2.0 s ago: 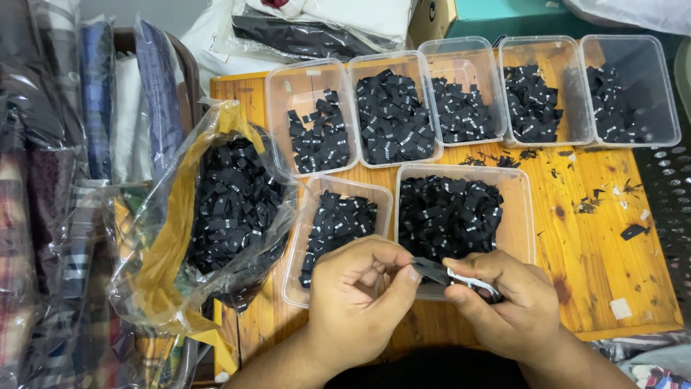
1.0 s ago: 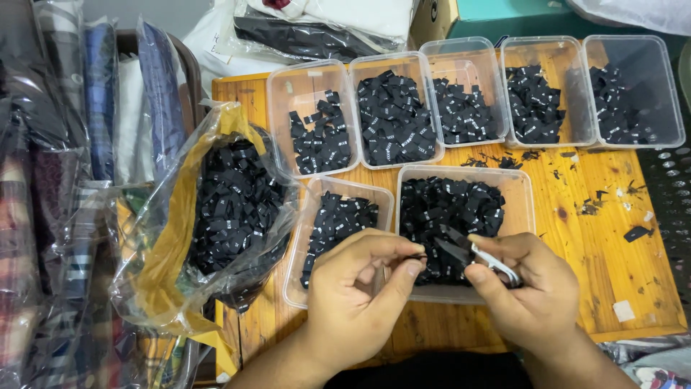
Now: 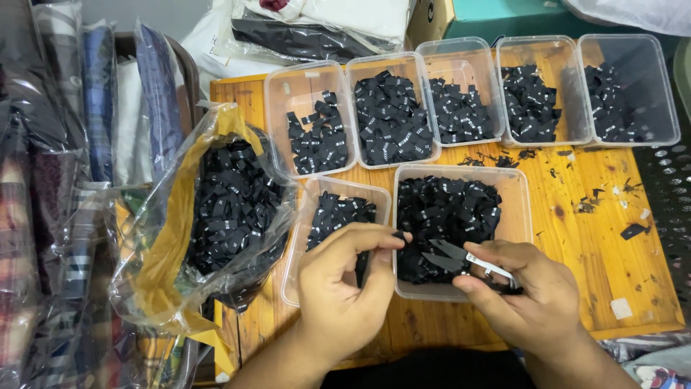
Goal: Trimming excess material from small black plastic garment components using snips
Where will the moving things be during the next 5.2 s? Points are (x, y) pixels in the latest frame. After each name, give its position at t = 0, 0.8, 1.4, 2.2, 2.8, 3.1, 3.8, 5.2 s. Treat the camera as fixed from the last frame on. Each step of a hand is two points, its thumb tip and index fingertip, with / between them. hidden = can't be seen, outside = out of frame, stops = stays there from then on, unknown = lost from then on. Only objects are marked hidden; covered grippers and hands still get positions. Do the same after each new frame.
thread snips: (471, 261) (524, 223) (542, 197) (534, 202) (541, 201) (542, 205) (527, 240) (473, 274)
small black garment label: (398, 236) (415, 289) hidden hidden hidden hidden hidden hidden
small black garment label: hidden hidden hidden hidden (430, 266) (442, 249) (450, 253) (440, 278)
left hand: (383, 247)/(399, 244) (463, 292)/(439, 286) (349, 255)/(358, 237) (441, 295)/(422, 293) (450, 262)/(451, 259) (440, 254)/(442, 244) (439, 250)/(456, 243) (458, 278)/(467, 275)
right hand: (460, 279)/(479, 247) (508, 234)/(534, 214) (529, 201)/(550, 191) (514, 209)/(539, 189) (521, 208)/(549, 190) (520, 210)/(549, 192) (521, 249)/(515, 221) (458, 285)/(460, 282)

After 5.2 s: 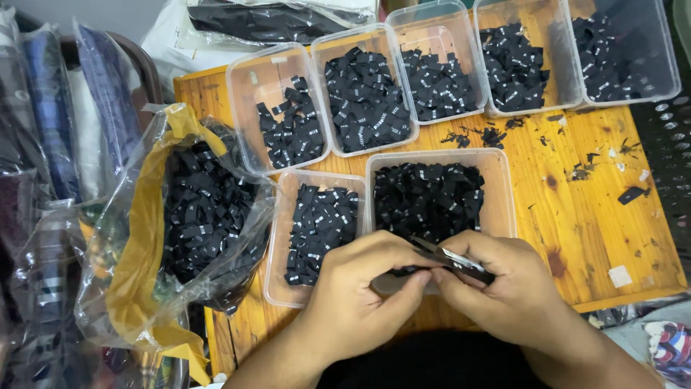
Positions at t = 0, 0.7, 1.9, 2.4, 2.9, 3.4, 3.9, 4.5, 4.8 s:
thread snips: (449, 259) (450, 261) (428, 256) (430, 258) (430, 260) (430, 259) (432, 263) stops
small black garment label: (405, 271) (406, 267) (382, 241) (386, 241) (388, 245) (387, 245) (389, 249) stops
left hand: (424, 270)/(433, 265) (420, 262)/(431, 258) (379, 248)/(379, 242) (382, 250)/(382, 245) (384, 252)/(387, 247) (383, 251)/(385, 251) (386, 257)/(389, 254) (386, 258)/(389, 255) (394, 262)/(394, 258)
right hand: (434, 272)/(437, 268) (435, 270)/(437, 264) (430, 272)/(424, 250) (431, 273)/(425, 251) (432, 273)/(427, 252) (434, 274)/(428, 250) (433, 277)/(430, 253) stops

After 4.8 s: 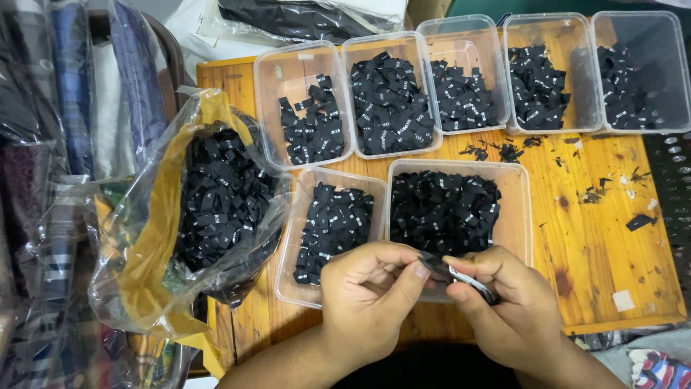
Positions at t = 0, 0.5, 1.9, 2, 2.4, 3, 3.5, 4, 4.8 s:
thread snips: (456, 274) (459, 272) (548, 218) (547, 216) (544, 209) (438, 243) (429, 131) (538, 157) (502, 170)
large square clear tub of black labels: (459, 230) (459, 230) (459, 230) (459, 230) (459, 230) (459, 230) (459, 230) (459, 230) (447, 241)
small black garment label: hidden hidden hidden hidden (371, 229) (409, 255) hidden hidden hidden
left hand: (425, 267)/(424, 264) (426, 267)/(430, 265) (352, 240)/(367, 238) (349, 246)/(368, 240) (355, 235)/(367, 219) (397, 256)/(404, 230) (370, 236)/(383, 229) (361, 231)/(342, 182) (351, 218)/(347, 189)
right hand: (454, 292)/(453, 266) (459, 285)/(457, 262) (561, 230)/(555, 213) (559, 228)/(555, 209) (551, 224)/(546, 198) (428, 254)/(429, 250) (442, 141)/(414, 113) (512, 165)/(531, 144) (481, 176)/(482, 156)

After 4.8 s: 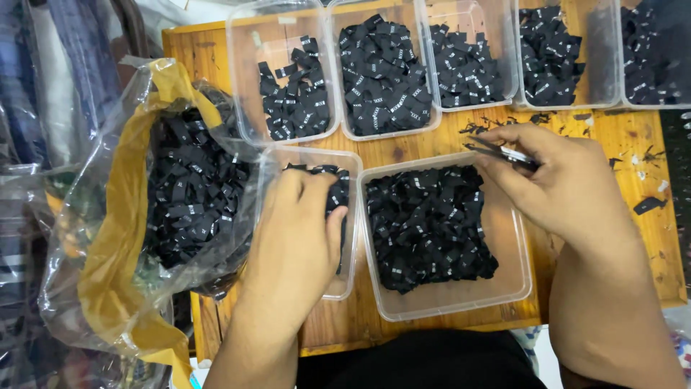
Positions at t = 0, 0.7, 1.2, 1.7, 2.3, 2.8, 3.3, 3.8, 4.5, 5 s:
thread snips: (507, 155) (497, 154) (503, 151) (429, 248) (411, 247) (461, 322) (500, 228) (492, 233) (517, 229) (491, 246)
small black garment label: hidden hidden hidden hidden hidden hidden (421, 233) (426, 247) (419, 256) (427, 246)
left hand: (338, 211)/(333, 178) (324, 201)/(326, 140) (291, 171)/(299, 165) (324, 180)/(337, 165) (323, 202)/(330, 200) (406, 267)/(416, 250) (410, 247)/(411, 235) (423, 262)/(423, 237) (406, 255)/(427, 249) (418, 251)/(424, 239)
right hand: (483, 162)/(486, 139) (473, 164)/(478, 144) (484, 161)/(483, 146) (443, 239)/(412, 227) (413, 232)/(389, 225) (439, 269)/(422, 257) (449, 241)/(438, 224) (439, 245)/(438, 247) (461, 234)/(459, 231) (441, 253)/(439, 251)

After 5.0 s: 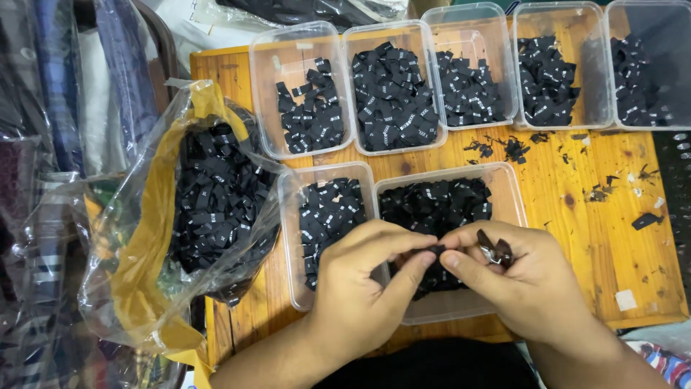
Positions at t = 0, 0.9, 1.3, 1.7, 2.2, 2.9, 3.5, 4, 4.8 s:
thread snips: (496, 252) (439, 256) (443, 259) (441, 261) (442, 262) (443, 261) (461, 253) (484, 248) (487, 254)
small black garment label: (436, 250) (408, 235) (414, 242) (413, 240) (415, 243) (417, 244) (435, 236) (439, 258) (406, 254)
left hand: (429, 252)/(434, 241) (403, 243)/(408, 236) (410, 250)/(415, 240) (409, 250)/(411, 242) (408, 251)/(412, 246) (409, 251)/(412, 249) (443, 280)/(425, 233) (444, 283)/(434, 242) (409, 259)/(408, 251)
right hand: (448, 258)/(446, 257) (447, 275)/(437, 251) (446, 274)/(437, 250) (446, 275)/(434, 254) (446, 275)/(440, 254) (449, 275)/(443, 253) (467, 269)/(448, 241) (459, 259)/(455, 266) (475, 265)/(458, 247)

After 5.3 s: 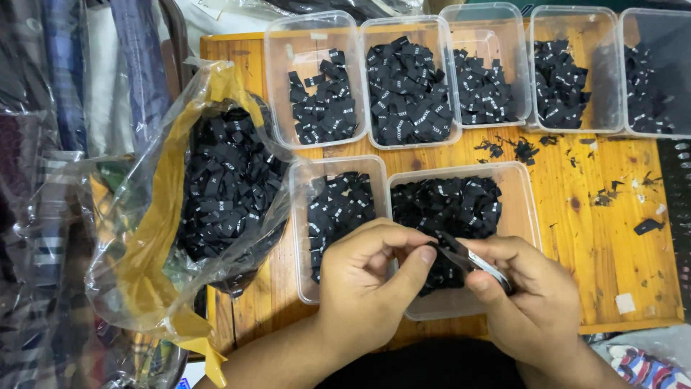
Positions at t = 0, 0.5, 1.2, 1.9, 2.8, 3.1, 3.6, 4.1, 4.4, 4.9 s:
thread snips: (473, 260) (463, 264) (462, 265) (460, 267) (463, 266) (462, 267) (464, 267) (461, 265) (461, 267) (476, 245)
left hand: (429, 249)/(433, 247) (429, 249)/(430, 246) (431, 255)/(431, 249) (426, 253)/(430, 253) (429, 255)/(433, 256) (428, 255)/(432, 259) (430, 252)/(433, 265) (429, 255)/(430, 264) (429, 256)/(430, 266) (427, 250)/(421, 215)
right hand: (473, 272)/(466, 247) (461, 276)/(461, 250) (461, 273)/(461, 252) (459, 272)/(458, 252) (462, 275)/(461, 251) (459, 276)/(461, 254) (463, 275)/(463, 254) (462, 273)/(459, 252) (460, 275)/(459, 254) (490, 258)/(476, 244)

